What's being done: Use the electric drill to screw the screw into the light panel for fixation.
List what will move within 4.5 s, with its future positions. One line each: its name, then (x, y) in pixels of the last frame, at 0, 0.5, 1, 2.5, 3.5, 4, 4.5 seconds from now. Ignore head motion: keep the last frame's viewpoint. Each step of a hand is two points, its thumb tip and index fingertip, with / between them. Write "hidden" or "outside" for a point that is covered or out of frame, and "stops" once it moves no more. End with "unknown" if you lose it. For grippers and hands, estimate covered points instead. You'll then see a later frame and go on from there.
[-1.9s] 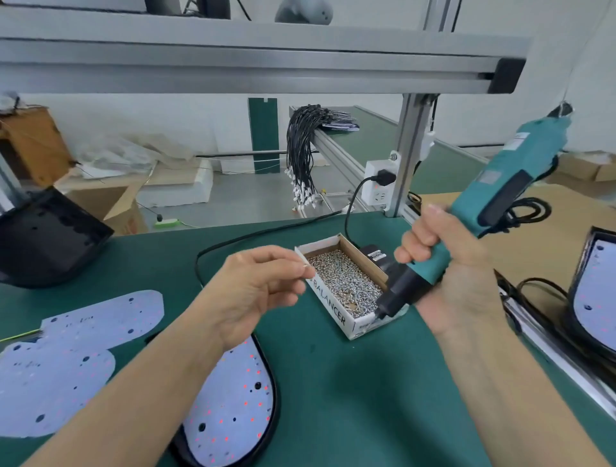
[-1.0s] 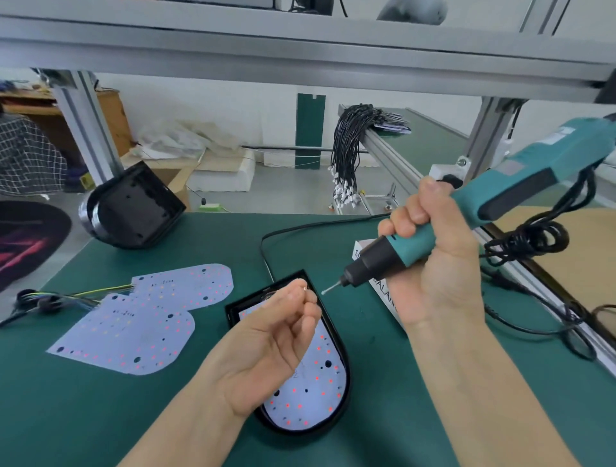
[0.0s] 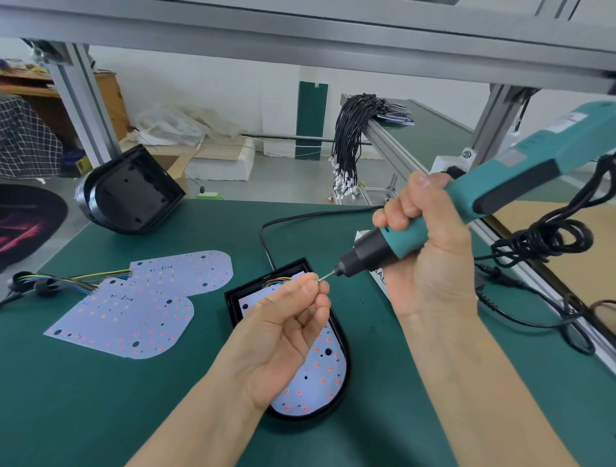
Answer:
teal electric screwdriver: (467, 197) (467, 212) (466, 221) (393, 213) (495, 204) (593, 210) (609, 214)
black housing with fitted light panel: (308, 354) (308, 354) (308, 354) (307, 336) (308, 326) (312, 322) (312, 322)
small silver screw: (318, 280) (315, 271) (321, 268) (327, 293) hidden hidden hidden
left hand: (319, 294)/(325, 283) (313, 279)/(322, 271) (282, 278)/(255, 257) (297, 305)/(286, 297) (285, 293)/(252, 272) (407, 281)/(409, 289) (402, 282)/(410, 289)
right hand: (407, 179)/(432, 205) (407, 190)/(426, 215) (421, 191)/(437, 215) (348, 217)/(366, 229) (531, 182)/(469, 197) outside/(570, 199) outside/(581, 204)

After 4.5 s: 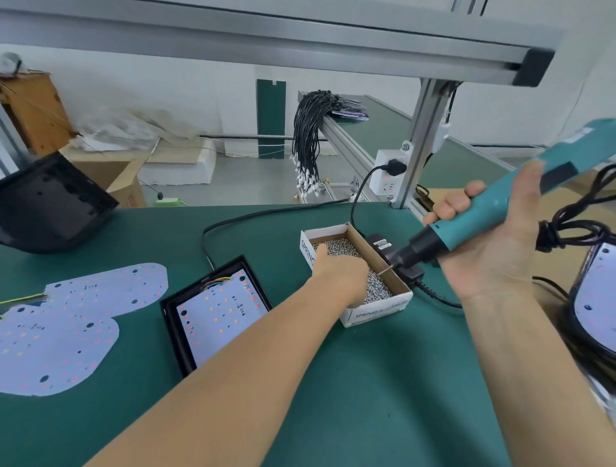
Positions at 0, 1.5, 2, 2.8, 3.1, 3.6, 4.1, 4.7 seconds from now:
teal electric screwdriver: (501, 200) (374, 204) (371, 226) (362, 254) (358, 267) (343, 263) (322, 256) (416, 222)
black housing with fitted light panel: (223, 323) (223, 323) (223, 323) (227, 341) (244, 334) stops
small silver screw: hidden (263, 287) (254, 286) (257, 335) (269, 356) (263, 365) (259, 367) (249, 371)
left hand: (344, 279)/(350, 285) (241, 307)/(250, 289) (233, 300)/(239, 285) (220, 340)/(170, 352) (240, 334)/(197, 308) (242, 337)/(218, 309) (244, 336)/(213, 305) (227, 325)/(165, 278)
right hand: (559, 168)/(481, 192) (339, 177)/(349, 204) (323, 201)/(335, 224) (320, 237)/(337, 261) (309, 260)/(328, 278) (287, 269)/(308, 286) (285, 281)/(293, 280) (449, 195)/(393, 221)

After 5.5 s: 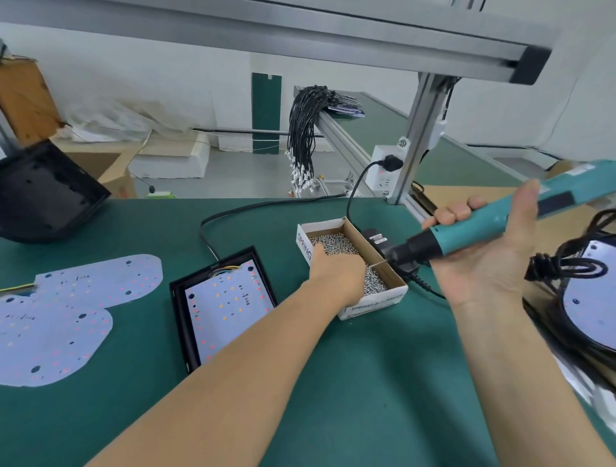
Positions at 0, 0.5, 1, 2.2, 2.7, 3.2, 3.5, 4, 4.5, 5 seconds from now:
teal electric screwdriver: (496, 217) (498, 217) (394, 210) (347, 225) (352, 231) (352, 226) (327, 223) (303, 220) (291, 215) (262, 200)
black housing with fitted light panel: (229, 316) (229, 316) (229, 316) (229, 316) (229, 316) (229, 316) (228, 329) (229, 326) (238, 324) (228, 326)
small silver screw: hidden (359, 262) (245, 284) (216, 282) (225, 270) (222, 273) (213, 281) (206, 289) (208, 288) (197, 291)
left hand: (347, 272)/(350, 282) (360, 265)/(361, 262) (243, 297)/(254, 284) (218, 290)/(222, 282) (224, 281)/(229, 270) (175, 286)/(155, 281) (232, 301)/(203, 304) (235, 303)/(228, 300) stops
right hand: (530, 182)/(478, 208) (550, 185)/(482, 205) (366, 181)/(364, 201) (309, 191)/(320, 215) (320, 196)/(324, 219) (319, 193)/(326, 217) (293, 200)/(306, 223) (267, 207)/(283, 227) (256, 206)/(272, 224) (234, 226)/(246, 217)

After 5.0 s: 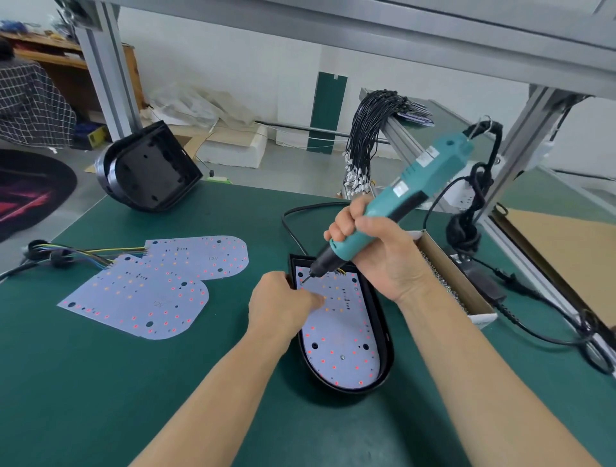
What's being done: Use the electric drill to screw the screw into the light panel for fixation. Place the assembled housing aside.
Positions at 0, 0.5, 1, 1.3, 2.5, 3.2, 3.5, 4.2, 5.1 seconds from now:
teal electric screwdriver: (390, 205) (425, 201) (375, 298) (379, 311) (385, 301) stops
black housing with fitted light panel: (339, 323) (337, 323) (290, 297) (281, 300) (398, 265) outside outside outside outside
small silver screw: (343, 357) (343, 357) (291, 340) (282, 343) hidden hidden hidden hidden hidden
left hand: (328, 301)/(313, 295) (320, 304)/(313, 294) (271, 277)/(272, 264) (267, 279)/(268, 266) (358, 228)/(366, 209) outside outside outside (615, 345)/outside
right hand: (350, 226)/(358, 219) (424, 171)/(406, 193) (357, 276)/(367, 288) (364, 283)/(382, 283) (435, 203)/(408, 204) outside outside outside outside

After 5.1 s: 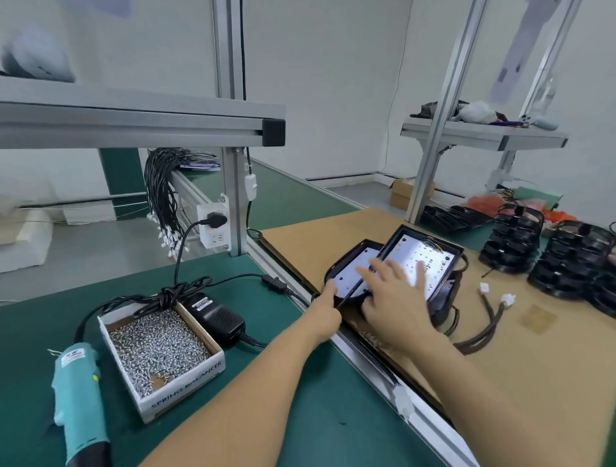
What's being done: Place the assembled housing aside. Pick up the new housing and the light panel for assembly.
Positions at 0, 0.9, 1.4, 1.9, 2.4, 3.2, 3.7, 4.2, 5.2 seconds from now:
black housing with fitted light panel: (414, 267) (424, 271) (411, 295) (411, 295) hidden hidden hidden hidden hidden
left hand: (328, 319)/(334, 279) (299, 340)/(319, 334) (223, 336)/(224, 298) outside/(1, 346) outside outside unknown
right hand: (371, 293)/(360, 263) (373, 293)/(363, 280) (227, 289)/(223, 270) (18, 355)/(30, 327) outside outside outside outside outside

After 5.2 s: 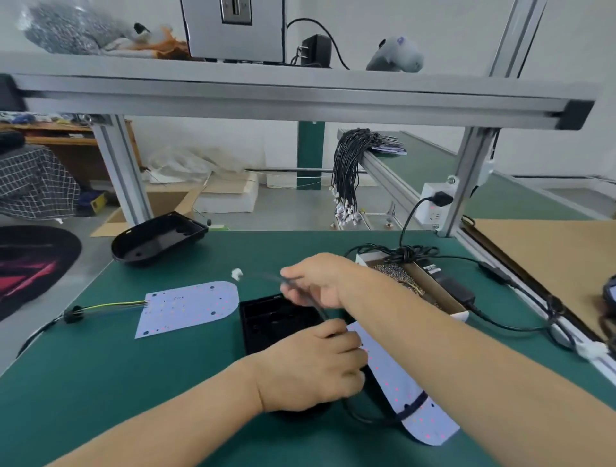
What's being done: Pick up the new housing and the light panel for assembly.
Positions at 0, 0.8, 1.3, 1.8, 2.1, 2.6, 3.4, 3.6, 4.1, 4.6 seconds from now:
empty black plastic housing: (279, 329) (267, 299) (268, 290) (289, 287) (283, 283) (276, 282) (289, 280) (309, 289) (271, 302) (263, 302)
white light panel with cable: (404, 390) (421, 373) (409, 376) (409, 378) (410, 380) (437, 414) (408, 376) (376, 373) (337, 375) (327, 366)
left hand: (343, 367)/(351, 373) (246, 272)/(248, 269) (248, 256)/(252, 246) (278, 251)/(277, 231) (257, 259)/(249, 246) (248, 269)/(246, 262) (268, 262)/(269, 250) (295, 270)/(297, 247) (273, 300)/(277, 258) (264, 312)/(264, 270)
right hand: (278, 271)/(278, 282) (329, 268)/(325, 282) (338, 247)/(332, 262) (311, 246)/(320, 257) (286, 265)/(299, 242) (349, 343)/(341, 340) (340, 275)/(333, 257) (306, 260)/(303, 242) (276, 261)/(268, 258) (276, 268)/(265, 254)

